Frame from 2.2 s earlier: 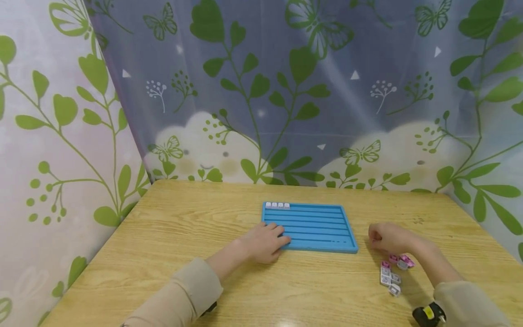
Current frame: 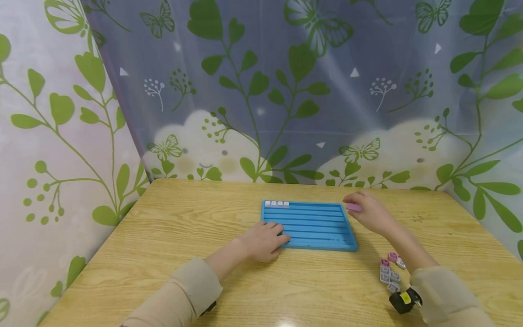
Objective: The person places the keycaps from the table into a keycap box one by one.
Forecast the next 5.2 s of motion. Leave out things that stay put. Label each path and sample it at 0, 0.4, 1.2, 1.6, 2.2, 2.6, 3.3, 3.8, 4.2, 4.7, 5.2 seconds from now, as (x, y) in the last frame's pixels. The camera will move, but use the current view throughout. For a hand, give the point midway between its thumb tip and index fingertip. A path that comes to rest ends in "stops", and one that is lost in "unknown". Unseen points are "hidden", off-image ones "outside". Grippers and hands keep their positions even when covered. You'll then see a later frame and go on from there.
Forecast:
long pink keycap: (354, 207) (348, 208) (322, 199) (306, 201) (304, 202) (302, 205) (300, 205) stops
right hand: (342, 204) (337, 204) (316, 198) (305, 196) (303, 198) (303, 204) (299, 204) stops

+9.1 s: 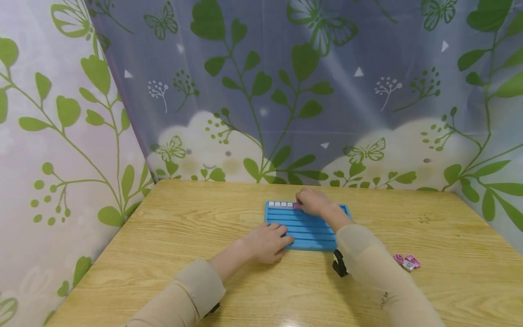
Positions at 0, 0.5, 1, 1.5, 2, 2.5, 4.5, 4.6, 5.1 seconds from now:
small pink keycap: (398, 258) (398, 258) (398, 258) (398, 258) (398, 258) (398, 258) (352, 210) (350, 210) (344, 210)
right hand: (296, 205) (296, 205) (297, 204) (316, 204) (345, 218) (384, 245) (343, 206) (342, 207) (337, 209)

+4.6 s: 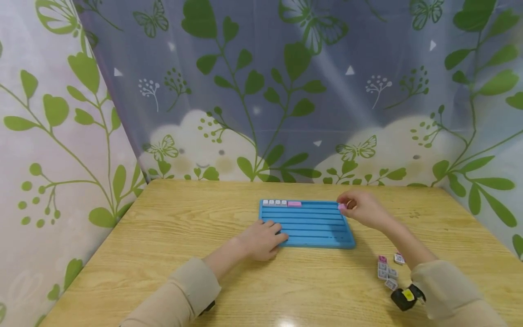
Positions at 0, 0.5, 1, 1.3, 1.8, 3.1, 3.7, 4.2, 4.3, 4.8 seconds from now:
small pink keycap: (342, 207) (337, 207) (331, 209) (328, 210) (320, 202) (308, 202) (308, 204) stops
right hand: (334, 204) (330, 206) (325, 209) (322, 208) (313, 201) (304, 200) stops

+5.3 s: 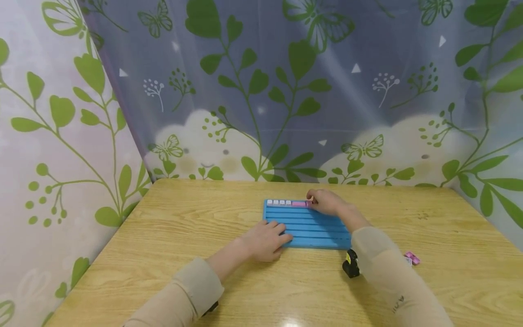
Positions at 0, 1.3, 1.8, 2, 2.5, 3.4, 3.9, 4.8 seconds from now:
small pink keycap: (389, 262) (389, 262) (389, 262) (388, 262) (386, 262) (378, 245) stops
small white keycap: (389, 269) (389, 269) (389, 269) (389, 269) (387, 268) (383, 249) (384, 244) (367, 218)
right hand: (306, 200) (358, 218) (373, 246) (373, 253) (374, 265) (371, 245) (375, 241) (358, 218)

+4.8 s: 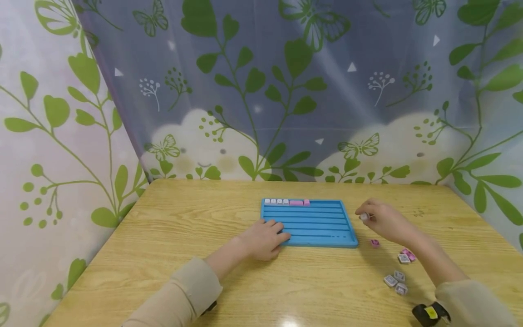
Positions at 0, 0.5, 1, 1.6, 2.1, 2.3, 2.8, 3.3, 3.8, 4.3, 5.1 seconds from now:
small white keycap: (364, 216) (355, 213) (343, 207) (329, 196) (321, 197) (318, 198) (315, 202) stops
right hand: (355, 216) (346, 213) (335, 206) (321, 196) (315, 196) (313, 196) (311, 199) stops

